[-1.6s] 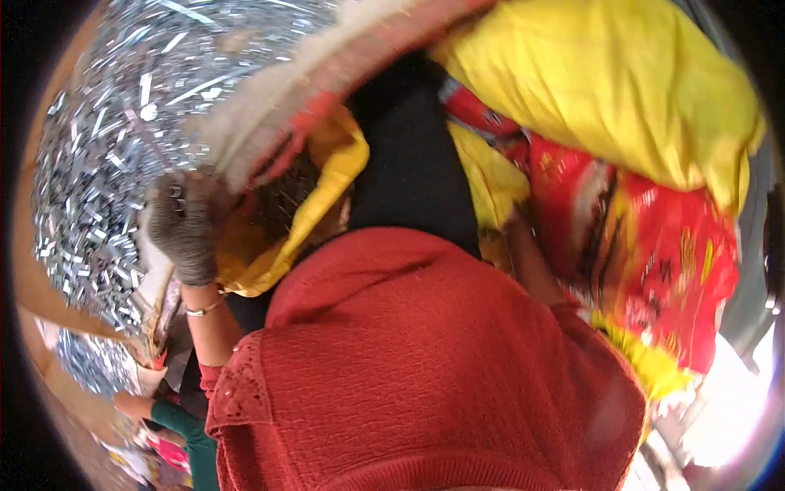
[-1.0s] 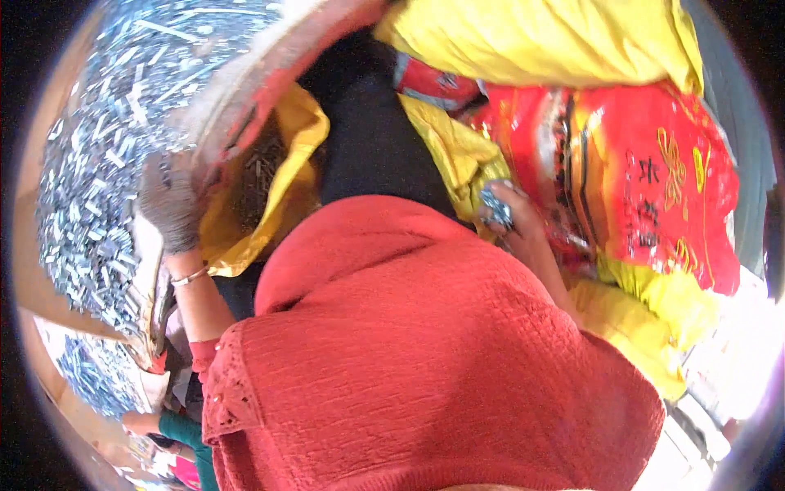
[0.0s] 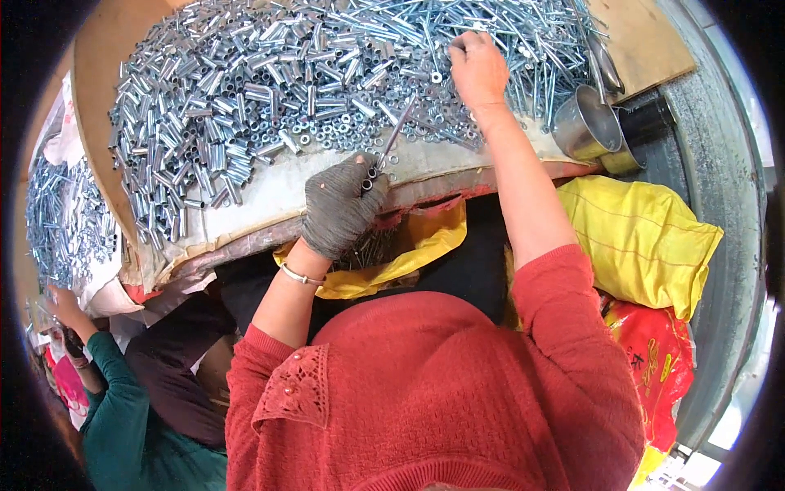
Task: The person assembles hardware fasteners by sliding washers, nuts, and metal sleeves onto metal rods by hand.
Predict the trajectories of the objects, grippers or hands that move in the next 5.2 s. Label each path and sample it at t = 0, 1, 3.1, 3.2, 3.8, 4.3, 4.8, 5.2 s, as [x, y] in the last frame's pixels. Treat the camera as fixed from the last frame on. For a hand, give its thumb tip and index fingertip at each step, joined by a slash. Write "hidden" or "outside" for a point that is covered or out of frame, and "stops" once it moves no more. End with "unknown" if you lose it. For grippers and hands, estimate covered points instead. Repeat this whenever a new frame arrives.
long metal bolt: [394, 135] [323, 198] [361, 219] [362, 220] [385, 228] [350, 207] [346, 208] [364, 215]
handful of metal sleeves: [369, 179] [330, 244] [350, 267] [352, 267] [361, 274] [343, 256] [340, 255] [345, 263]
flat metal washer: hidden hidden hidden hidden [392, 176] [347, 185] [343, 185] [369, 194]
left hand: [383, 180]/[374, 169] [350, 242]/[348, 245] [373, 271]/[364, 277] [374, 272]/[364, 278] [389, 281]/[384, 282] [368, 260]/[364, 264] [362, 259]/[357, 263] [364, 268]/[356, 267]
right hand: [450, 49]/[455, 45] [459, 118]/[455, 103] [400, 136]/[403, 128] [403, 135]/[405, 127] [403, 177]/[389, 171] [390, 129]/[388, 119] [367, 135]/[382, 129] [379, 165]/[375, 157]

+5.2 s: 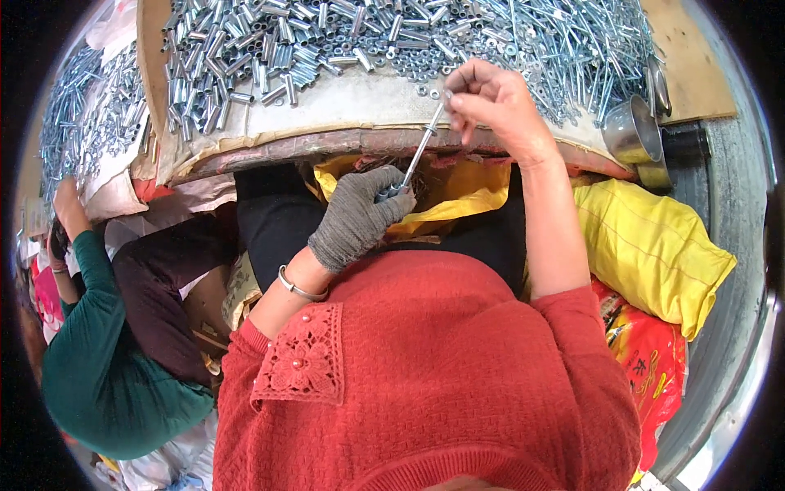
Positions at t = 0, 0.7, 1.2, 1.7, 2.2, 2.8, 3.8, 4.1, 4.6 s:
long metal bolt: [421, 147] [457, 142] [438, 122] [443, 147] [406, 183] hidden hidden hidden hidden
long metal bolt: hidden hidden hidden hidden hidden hidden [486, 156] [395, 161] [389, 143]
handful of metal sleeves: [389, 193] [390, 182] [390, 173] [408, 165] [366, 177] [378, 179] [394, 186] [394, 189] [394, 195]
flat metal washer: [432, 129] [422, 145] [414, 157] hidden hidden hidden hidden hidden hidden
small hex nut: [448, 95] [430, 127] [416, 153] hidden hidden hidden hidden hidden hidden
left hand: [410, 200]/[398, 200] [426, 184]/[416, 174] [416, 181]/[406, 169] [405, 169]/[397, 160] [393, 188]/[383, 178] [370, 136]/[398, 140] [420, 191]/[420, 175] [370, 139]/[387, 144] [417, 175]/[409, 182]
right hand: [452, 101]/[447, 95] [415, 147]/[384, 141] [495, 106]/[449, 114] [430, 139]/[439, 156] [455, 156]/[460, 157] [569, 90]/[572, 86] [553, 136]/[523, 126] [453, 201]/[444, 217] [479, 101]/[474, 93]

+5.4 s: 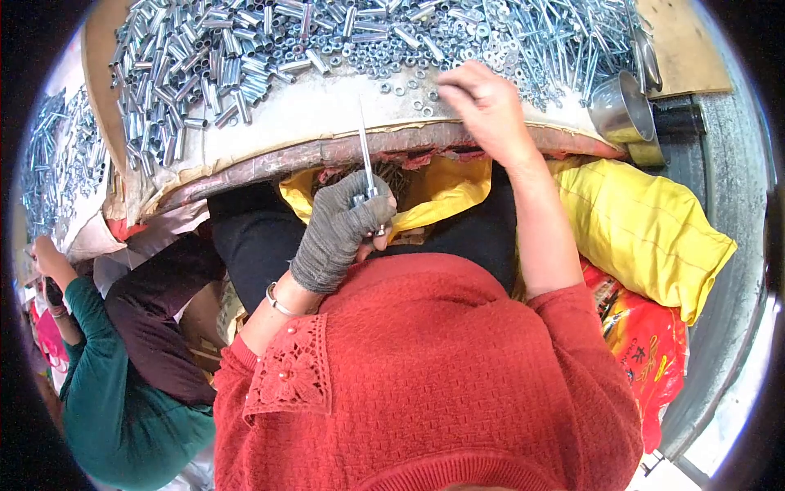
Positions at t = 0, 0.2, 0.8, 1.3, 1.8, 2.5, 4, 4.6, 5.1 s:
long metal bolt: [367, 160] [363, 158] [358, 149] [401, 169] [348, 146] [371, 159] [406, 194] hidden hidden
handful of metal sleeves: [361, 200] [357, 202] [344, 200] hidden hidden hidden [357, 208] [349, 200] [333, 193]
flat metal washer: hidden hidden hidden [442, 134] [343, 177] [359, 182] hidden hidden hidden
left hand: [393, 198]/[386, 211] [392, 201]/[385, 211] [369, 204]/[357, 208] [375, 205]/[367, 197] [354, 198]/[343, 201] [368, 196]/[361, 193] [385, 223]/[380, 213] [350, 154]/[369, 158] [316, 155]/[355, 156]
right hand: [445, 91]/[444, 86] [435, 92]/[444, 88] [452, 95]/[465, 89] [447, 133]/[441, 128] [386, 79]/[394, 63] [397, 151]/[388, 147] [391, 214]/[410, 212] [544, 86]/[548, 85] [574, 99]/[570, 98]

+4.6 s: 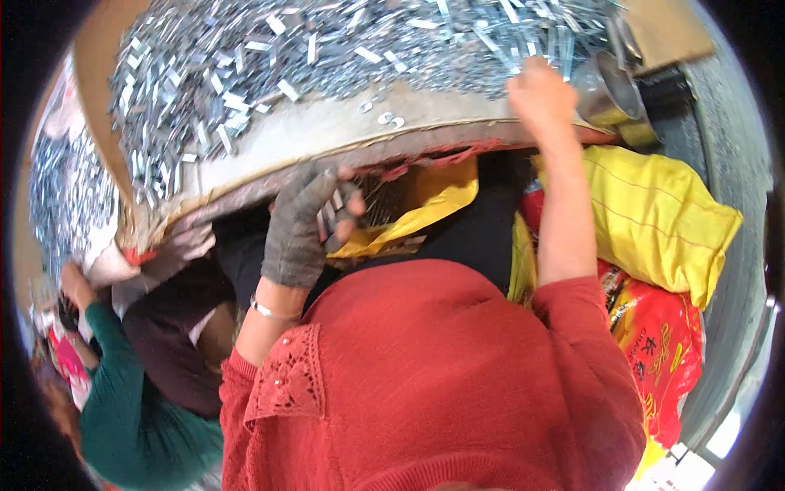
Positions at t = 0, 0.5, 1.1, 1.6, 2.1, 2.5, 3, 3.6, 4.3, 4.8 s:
long metal bolt: hidden [455, 113] [323, 181] [308, 170] [345, 176] [335, 178] [329, 184] [368, 185] [330, 162] [345, 161]
handful of metal sleeves: [330, 216] [316, 210] [296, 211] [325, 221] hidden hidden hidden hidden hidden hidden
flat metal washer: hidden hidden hidden hidden hidden hidden hidden [390, 153] [332, 187] [343, 192]
left hand: [325, 173]/[347, 174] [296, 177]/[332, 174] [282, 173]/[304, 164] [326, 181]/[342, 193] [370, 206]/[373, 215] [364, 209]/[365, 220] [360, 213]/[361, 232] [352, 217]/[342, 209] [345, 212]/[339, 218] [352, 217]/[345, 219]
right hand: [521, 79]/[526, 78] [533, 87]/[531, 86] [377, 206]/[387, 216] [438, 81]/[435, 68] [423, 88]/[425, 80] [426, 85]/[432, 79] [411, 93]/[422, 84] [388, 141]/[386, 145] [364, 91]/[366, 82] [354, 104]/[351, 101]

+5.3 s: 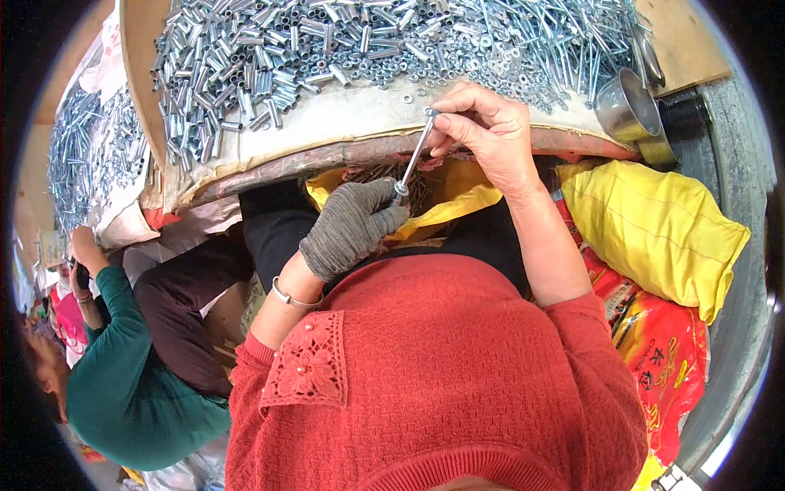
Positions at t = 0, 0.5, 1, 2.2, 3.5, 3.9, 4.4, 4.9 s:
long metal bolt: [413, 160] [421, 149] [374, 131] hidden hidden hidden hidden hidden
long metal bolt: hidden hidden hidden hidden [454, 110] [394, 175] [342, 142] [376, 168]
flat metal washer: [401, 188] [395, 169] [366, 157] hidden hidden hidden hidden hidden
small hex nut: [432, 113] [399, 166] [367, 152] hidden hidden hidden hidden hidden
left hand: [405, 209]/[398, 211] [386, 185]/[378, 176] [380, 168]/[375, 167] [350, 169]/[357, 164] [340, 162]/[366, 141] [343, 150]/[359, 147] [390, 165]/[400, 176] [405, 189]/[407, 198]
right hand: [439, 119]/[434, 111] [448, 164]/[444, 122] [390, 166]/[358, 146] [507, 101]/[510, 103] [475, 139]/[479, 132] [439, 190]/[439, 189] [343, 183]/[356, 125] [493, 86]/[488, 78]

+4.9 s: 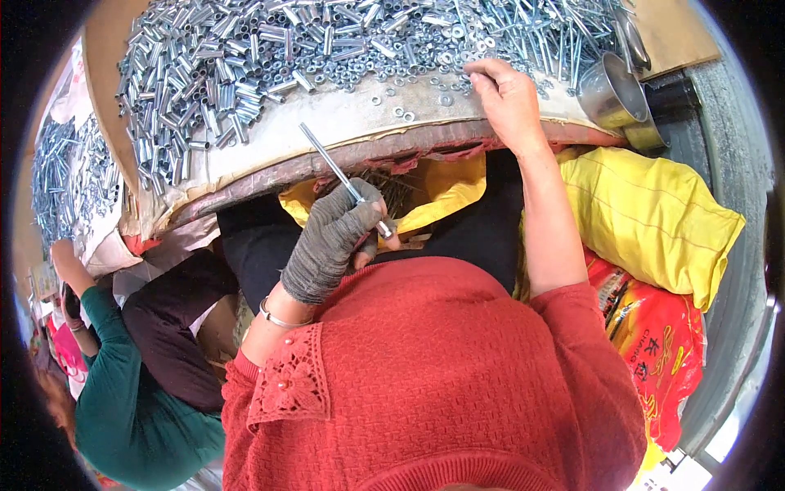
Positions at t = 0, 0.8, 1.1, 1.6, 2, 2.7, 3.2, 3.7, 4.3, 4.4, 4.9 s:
long metal bolt: [345, 180] [330, 165] [318, 163] [352, 171] [368, 184] [307, 163] [329, 160] [353, 165] [363, 169] [357, 162] [341, 166]
flat metal washer: hidden hidden [443, 97] [416, 115] [392, 166] [311, 186] [329, 181] [352, 186] [362, 194] [354, 187] [340, 189]
left hand: [376, 201]/[380, 208] [364, 207]/[373, 206] [344, 196]/[348, 201] [347, 200]/[338, 199] [339, 206]/[336, 197] [325, 208]/[328, 202] [338, 203]/[338, 199] [359, 210]/[361, 203] [369, 215]/[372, 200] [364, 210]/[363, 194] [350, 211]/[346, 200]
right hand: [466, 79]/[460, 71] [441, 106]/[445, 98] [445, 104]/[449, 93] [427, 113]/[429, 105] [397, 163]/[392, 159] [357, 79]/[358, 72] [388, 132]/[387, 123] [376, 98]/[381, 92] [370, 129]/[361, 115] [373, 122]/[368, 102] [384, 124]/[385, 116]

